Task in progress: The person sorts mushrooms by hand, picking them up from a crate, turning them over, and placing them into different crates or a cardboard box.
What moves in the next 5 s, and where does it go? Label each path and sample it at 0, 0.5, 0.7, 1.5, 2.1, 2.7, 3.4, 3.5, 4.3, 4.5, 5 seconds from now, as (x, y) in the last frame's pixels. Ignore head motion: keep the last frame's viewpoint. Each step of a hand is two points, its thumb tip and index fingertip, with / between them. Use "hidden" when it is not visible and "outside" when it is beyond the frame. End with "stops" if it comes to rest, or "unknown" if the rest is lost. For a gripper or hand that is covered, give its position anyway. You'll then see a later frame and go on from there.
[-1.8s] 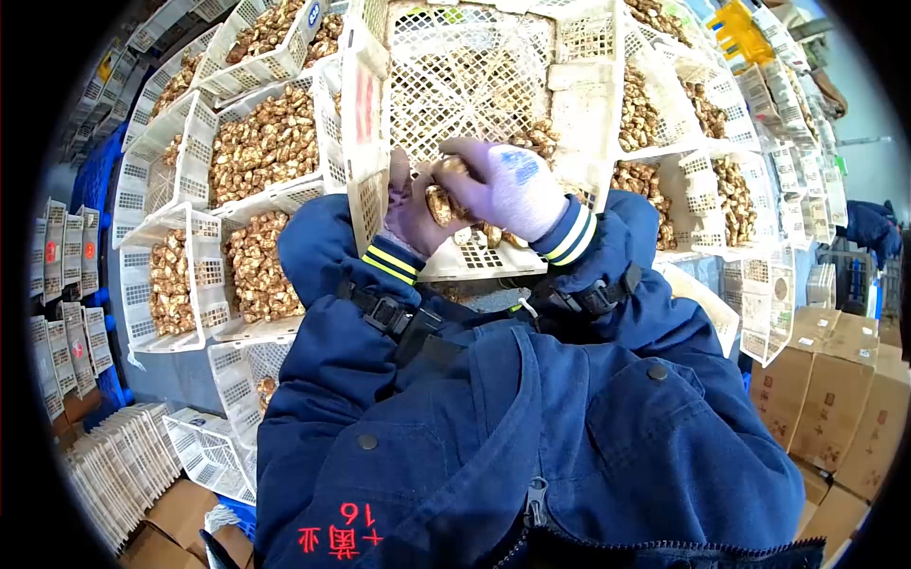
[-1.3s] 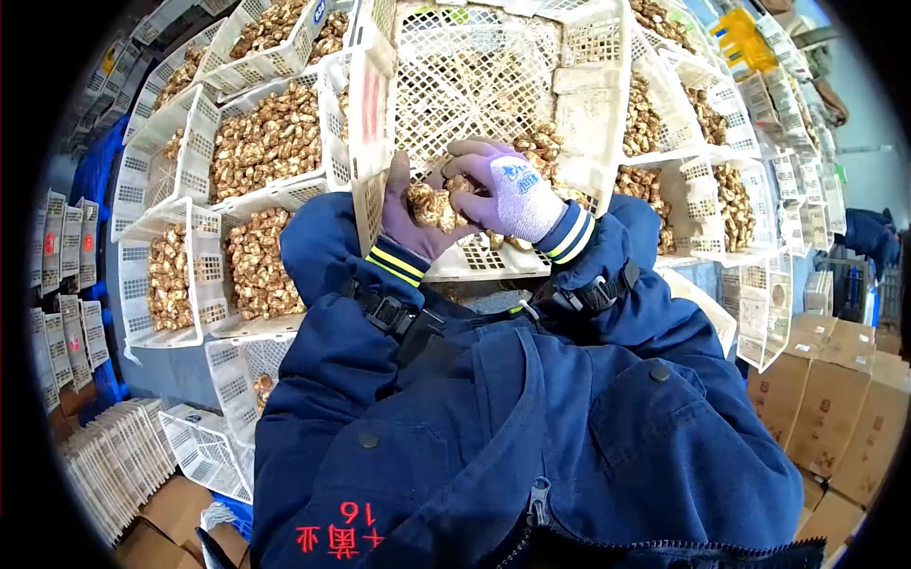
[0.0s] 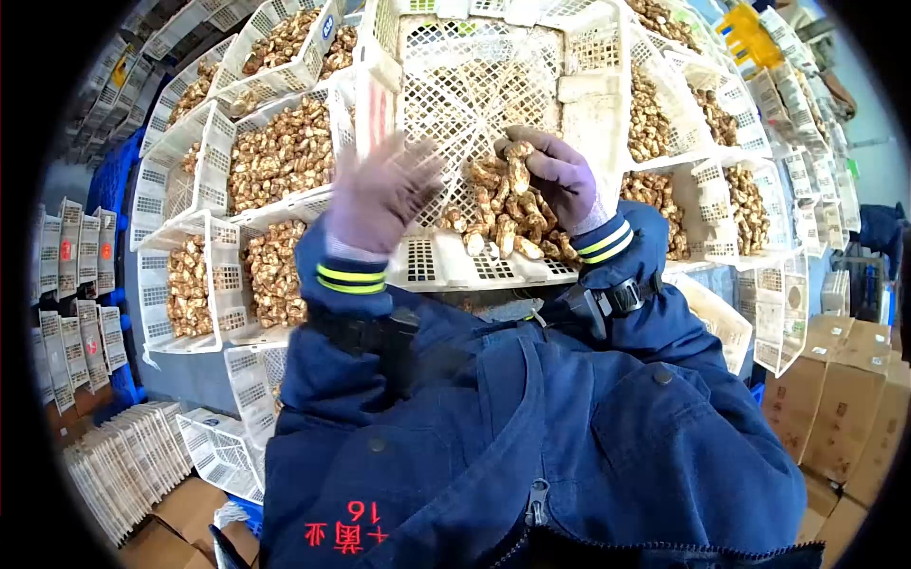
long brown-capped mushroom: (518, 165) (470, 182) (448, 173) hidden hidden hidden hidden hidden hidden hidden hidden
pale-stemmed mushroom: hidden hidden hidden (501, 220) (450, 185) (408, 207) (405, 198) (413, 201) (403, 199) (443, 222) (427, 212)
left hand: (342, 148)/(406, 133) (457, 190)/(478, 187) (435, 184)/(453, 171) (465, 210)/(479, 203) (447, 202)/(454, 181) (410, 179)/(425, 179) (430, 187)/(433, 176) (437, 197)/(437, 185) (426, 191)/(428, 178) (452, 193)/(472, 183) (446, 209)/(456, 183)
right hand: (535, 160)/(512, 134) (534, 152)/(522, 130) (537, 197)/(524, 183) (518, 215)/(506, 204) (512, 202)/(503, 184) (482, 210)/(469, 192) (520, 169)/(519, 158) (501, 179)/(491, 167) (457, 205)/(460, 200) (493, 160)/(488, 145) (545, 184)/(542, 162)

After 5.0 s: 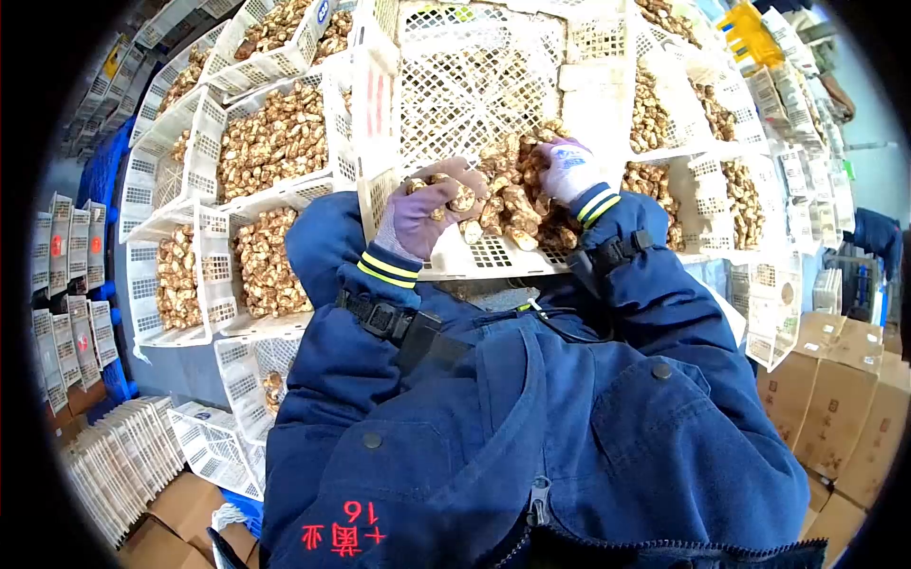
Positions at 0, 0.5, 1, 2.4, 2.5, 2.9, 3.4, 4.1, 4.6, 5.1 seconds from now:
pale-stemmed mushroom: (426, 198) (440, 213) (297, 32) hidden hidden hidden hidden hidden hidden hidden
short cream mushroom: (458, 196) (467, 215) hidden hidden hidden hidden hidden hidden hidden hidden
thick cream and tan mushroom: hidden (538, 161) (544, 175) (494, 182) (493, 182) (499, 189) (634, 130) hidden hidden hidden
left hand: (446, 195)/(456, 168) (462, 197)/(476, 189) (311, 11)/(344, 3) (466, 186)/(478, 180) (466, 181)/(477, 180) (470, 186)/(483, 162) (440, 162)/(453, 159) (473, 183)/(488, 184) (489, 204)/(496, 206) (495, 203)/(509, 198)
right hand: (546, 172)/(542, 150) (542, 166)/(537, 159) (542, 176)/(539, 174) (506, 198)/(506, 175) (503, 203)/(514, 201) (525, 193)/(518, 210) (625, 146)/(597, 135) (534, 183)/(522, 166) (519, 180)/(504, 147) (507, 192)/(487, 174)

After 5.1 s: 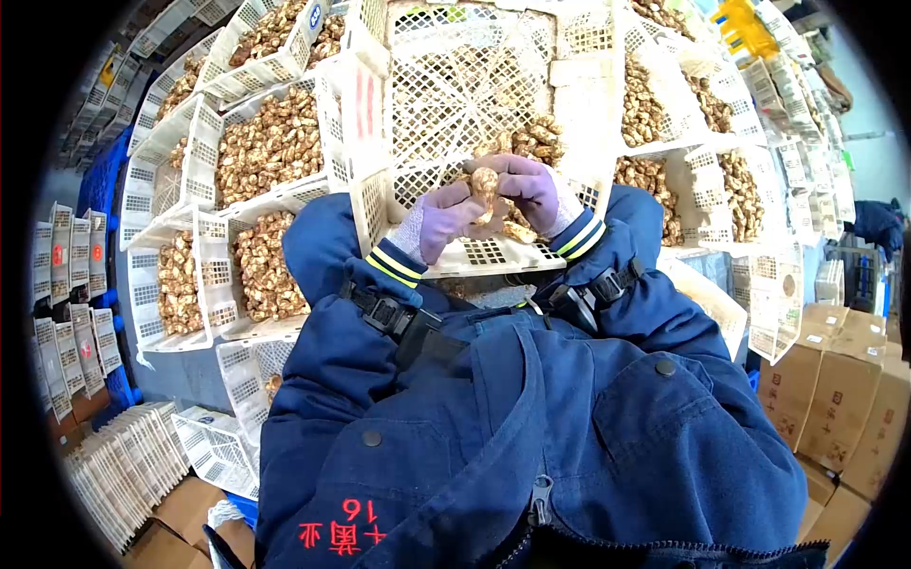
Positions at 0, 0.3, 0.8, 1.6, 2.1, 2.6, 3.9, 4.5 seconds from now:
long tan mushroom with round cap: (484, 191) (473, 186) (471, 182) (456, 164) (431, 176) (440, 189) (407, 181) (406, 178)
long cream mushroom: hidden hidden hidden (505, 217) (506, 189) (462, 184) (436, 177) (437, 174)
left hand: (484, 200)/(498, 195) (480, 206)/(470, 186) (470, 202)/(467, 176) (464, 191)/(451, 151) (463, 206)/(466, 179) (466, 196)/(478, 174) (445, 196)/(453, 166) (426, 192)/(438, 169)
right hand: (495, 188)/(475, 171) (503, 172)/(484, 165) (501, 178)/(490, 160) (507, 237)/(509, 226) (526, 193)/(496, 163) (513, 164)/(495, 154) (475, 193)/(470, 184) (509, 155)/(495, 154)

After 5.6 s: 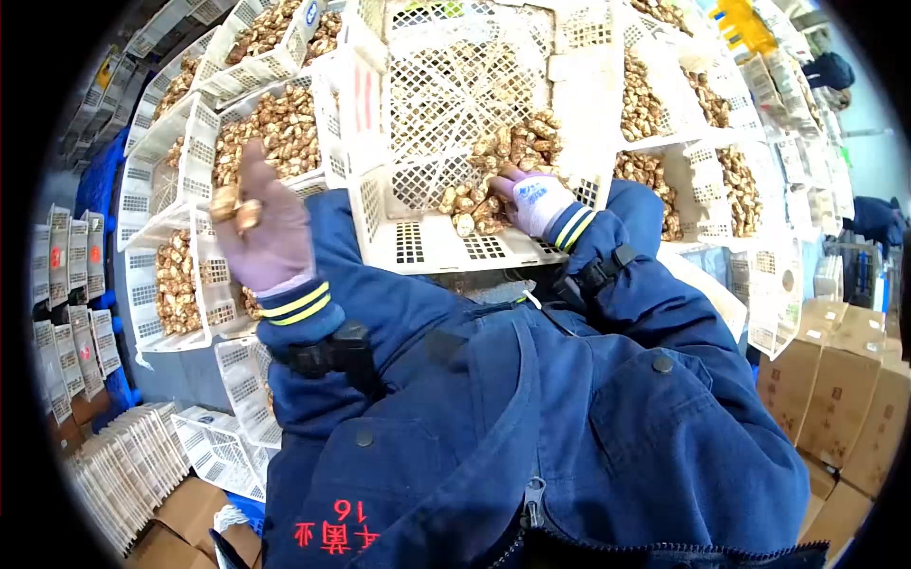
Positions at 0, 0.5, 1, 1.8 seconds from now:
long cream mushroom: (248, 215) (424, 194) (405, 190) (215, 222)
stubby mottled mushroom: hidden (490, 183) (444, 192) (330, 212)
left hand: (234, 202)/(257, 159) (442, 196)/(458, 177) (426, 193)/(450, 173) (311, 193)/(341, 158)
right hand: (509, 204)/(497, 180) (504, 200)/(483, 163) (504, 191)/(485, 169) (517, 170)/(496, 165)

